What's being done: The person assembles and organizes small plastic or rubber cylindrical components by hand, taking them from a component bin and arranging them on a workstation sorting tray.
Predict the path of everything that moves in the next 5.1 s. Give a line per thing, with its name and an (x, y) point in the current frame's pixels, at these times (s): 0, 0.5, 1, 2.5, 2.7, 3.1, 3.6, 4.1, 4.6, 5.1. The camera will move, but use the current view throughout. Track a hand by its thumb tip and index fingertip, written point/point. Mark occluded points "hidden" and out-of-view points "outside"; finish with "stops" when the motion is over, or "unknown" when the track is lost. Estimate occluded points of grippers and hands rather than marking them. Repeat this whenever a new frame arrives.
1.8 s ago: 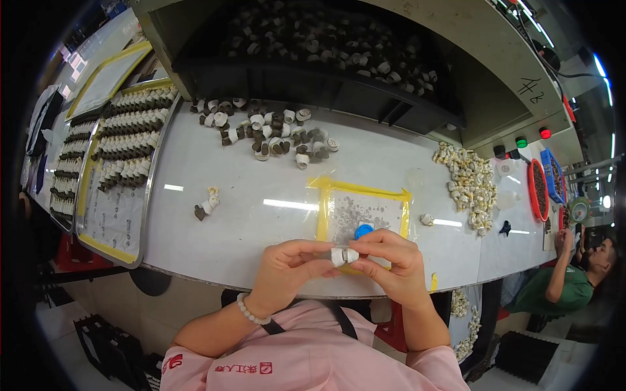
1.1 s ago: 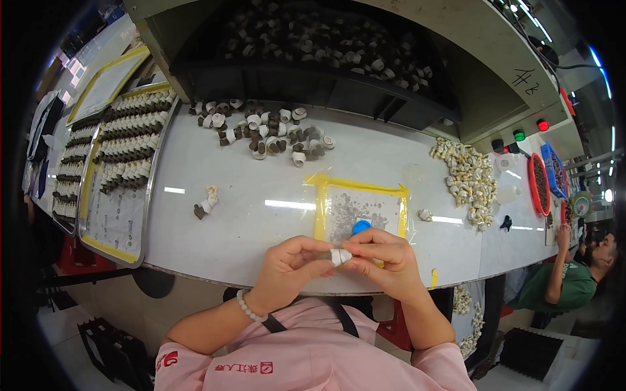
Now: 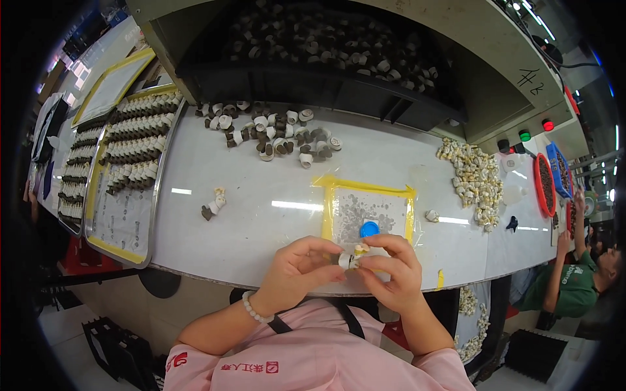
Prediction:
white and brown figurine lower half: (343, 261) (344, 260) (343, 264) (341, 268) (343, 268) (344, 268) (345, 266) (352, 268) (357, 261) hidden
white and yellow figurine upper half: (359, 254) (358, 266) (357, 271) (354, 275) (355, 275) (356, 275) (360, 274) (363, 274) (373, 260) hidden
left hand: (335, 277)/(340, 251) (336, 274)/(339, 251) (336, 274)/(339, 258) (332, 276)/(339, 263) (333, 277)/(339, 263) (337, 275)/(340, 263) (338, 275)/(341, 262) (342, 275)/(345, 261) (351, 268)/(351, 259) (343, 280)/(347, 270)

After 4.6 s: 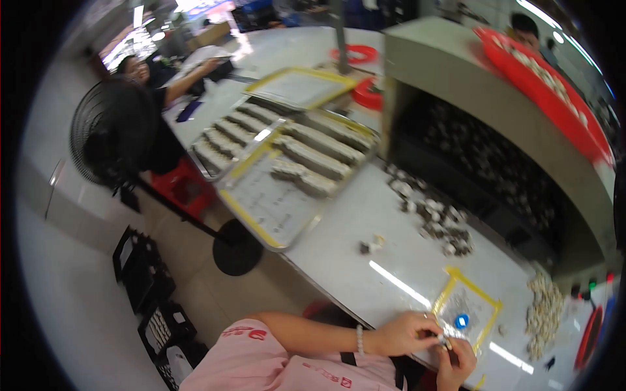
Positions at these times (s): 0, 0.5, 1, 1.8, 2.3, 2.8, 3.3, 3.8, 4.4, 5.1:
white and brown figurine lower half: (440, 338) hidden hidden hidden hidden hidden hidden hidden (413, 335) (412, 337)
white and yellow figurine upper half: (448, 344) hidden hidden hidden hidden hidden hidden hidden (421, 341) (422, 339)
left hand: (434, 341)/(437, 335) (425, 347)/(430, 341) (408, 342)/(414, 338) (408, 347)/(411, 342) (408, 348)/(412, 342) (408, 346)/(413, 342) (410, 345)/(413, 341) (405, 350)/(409, 345) (399, 342)/(411, 331) (399, 346)/(416, 329)
right hand: (439, 348)/(446, 339) (438, 351)/(441, 341) (416, 352)/(421, 337) (411, 359)/(411, 355) (416, 351)/(420, 341) (415, 354)/(411, 356) (411, 358)/(410, 357) (416, 355)/(422, 341) (412, 349)/(421, 334) (412, 346)/(421, 334)

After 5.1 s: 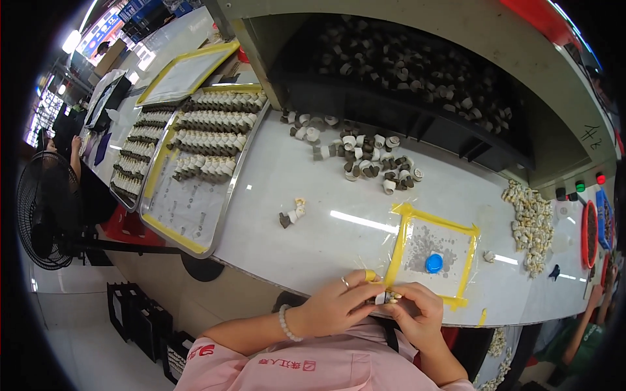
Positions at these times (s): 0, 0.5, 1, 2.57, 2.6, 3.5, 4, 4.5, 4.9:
white and brown figurine lower half: (380, 298) (304, 237) (291, 220) stops
white and yellow figurine upper half: (393, 297) (311, 227) (298, 209) stops
white and brown figurine lower half: hidden hidden hidden (389, 275) (390, 275) (399, 281) (396, 281) (388, 289) (389, 295)
white and yellow figurine upper half: (489, 256) (489, 256) (489, 256) (436, 263) (436, 263) (418, 281) (406, 283) (398, 292) (399, 286)
left hand: (372, 309)/(382, 288) (304, 250)/(303, 233) (309, 220)/(295, 199) (374, 266)/(386, 256) (375, 267)/(387, 257) (383, 280)/(393, 268) (384, 282)/(392, 272) (383, 296)/(391, 280) (377, 311)/(388, 298)
right hand: (387, 305)/(391, 290) (387, 302)/(390, 287) (389, 302)/(390, 290) (437, 271)/(439, 260) (438, 271)/(439, 260) (420, 289)/(421, 270) (406, 292)/(406, 273) (397, 299)/(401, 281) (395, 301)/(398, 274)

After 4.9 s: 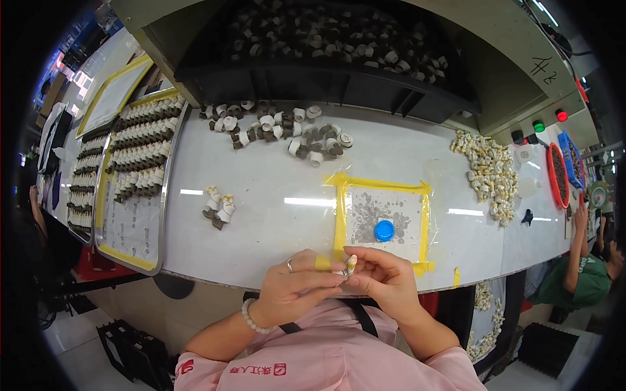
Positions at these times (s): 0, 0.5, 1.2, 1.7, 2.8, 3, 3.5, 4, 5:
white and brown figurine lower half: (342, 275) (329, 266) (330, 273) (330, 275) (343, 270) (332, 272) (331, 274) (331, 275) (336, 269)
white and yellow figurine upper half: (351, 263) (344, 267) (345, 275) (344, 276) (352, 271) (345, 274) (345, 277) (345, 278) (350, 270)
left hand: (335, 293)/(340, 278) (326, 280)/(320, 253) (322, 277)/(330, 257) (325, 276)/(330, 262) (328, 275)/(336, 261) (323, 276)/(331, 260) (326, 275)/(333, 260) (325, 274)/(332, 260) (233, 224)/(218, 203)
right hand: (351, 280)/(348, 250) (349, 277)/(347, 259) (346, 279)/(347, 260) (347, 278)/(344, 260) (348, 276)/(348, 257) (346, 276)/(344, 255) (346, 278)/(344, 259) (345, 277)/(344, 259) (338, 282)/(345, 264)

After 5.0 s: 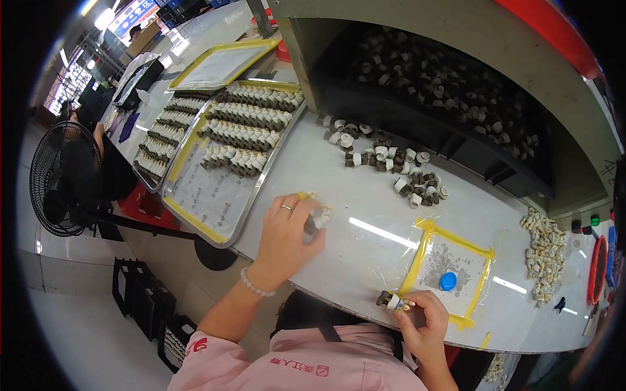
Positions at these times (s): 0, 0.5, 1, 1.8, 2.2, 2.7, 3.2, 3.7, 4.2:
assembled white and brown figurine: (310, 210) (345, 234) (348, 240) (345, 241) (219, 187) (234, 182) stops
white and brown figurine lower half: (313, 225) (346, 249) (349, 252) (352, 254) (224, 195) (240, 187) stops
white and yellow figurine upper half: (323, 215) (358, 242) (361, 247) (363, 250) (229, 185) (244, 179) stops
white and brown figurine lower half: (388, 300) (362, 295) (354, 266) (360, 263) (229, 198) (248, 189) stops
white and yellow figurine upper half: (403, 305) (378, 296) (367, 259) (369, 257) (235, 189) (254, 182) stops
left hand: (319, 231)/(314, 208) (341, 261)/(345, 242) (341, 262)/(344, 246) (359, 270)/(359, 247) (239, 200)/(221, 190) (244, 186)/(228, 178) (211, 168)/(208, 150) (264, 178)/(274, 145) (327, 154)/(339, 136)
right hand: (393, 312)/(405, 299) (373, 308)/(383, 294) (367, 272)/(379, 273) (390, 303)/(391, 299) (392, 299)/(394, 296) (399, 299)/(397, 293) (391, 299)/(392, 297) (386, 303)/(387, 298) (385, 305)/(387, 301)

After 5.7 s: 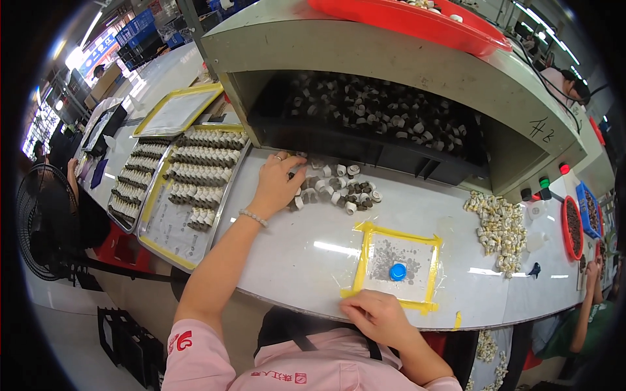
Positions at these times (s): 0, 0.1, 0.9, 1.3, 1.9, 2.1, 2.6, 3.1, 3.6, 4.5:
pile of white and brown figurine halves: (331, 187) (331, 187) (333, 187) (334, 188) (330, 190) (326, 191) (322, 195) (307, 193) stops
white and brown figurine lower half: hidden hidden hidden hidden hidden hidden hidden (353, 207) (317, 274) (340, 291)
white and yellow figurine upper half: hidden hidden hidden hidden hidden hidden hidden (491, 247) (485, 252) (434, 272)
left hand: (303, 170)/(301, 162) (301, 168)/(300, 161) (299, 167)/(298, 158) (307, 172)/(308, 159) (356, 191)/(354, 167) (366, 196)/(357, 174) (377, 210)/(375, 197) (351, 220)/(354, 204) (317, 281)/(318, 261) (347, 306)/(342, 284)
right hand: (350, 309)/(350, 305) (381, 286)/(380, 278) (418, 152)/(418, 137) (416, 151)/(416, 137) (414, 153)/(414, 140) (412, 155)/(411, 142) (430, 167)/(429, 151) (486, 246)/(490, 236) (481, 248)/(485, 237) (432, 277)/(437, 266)

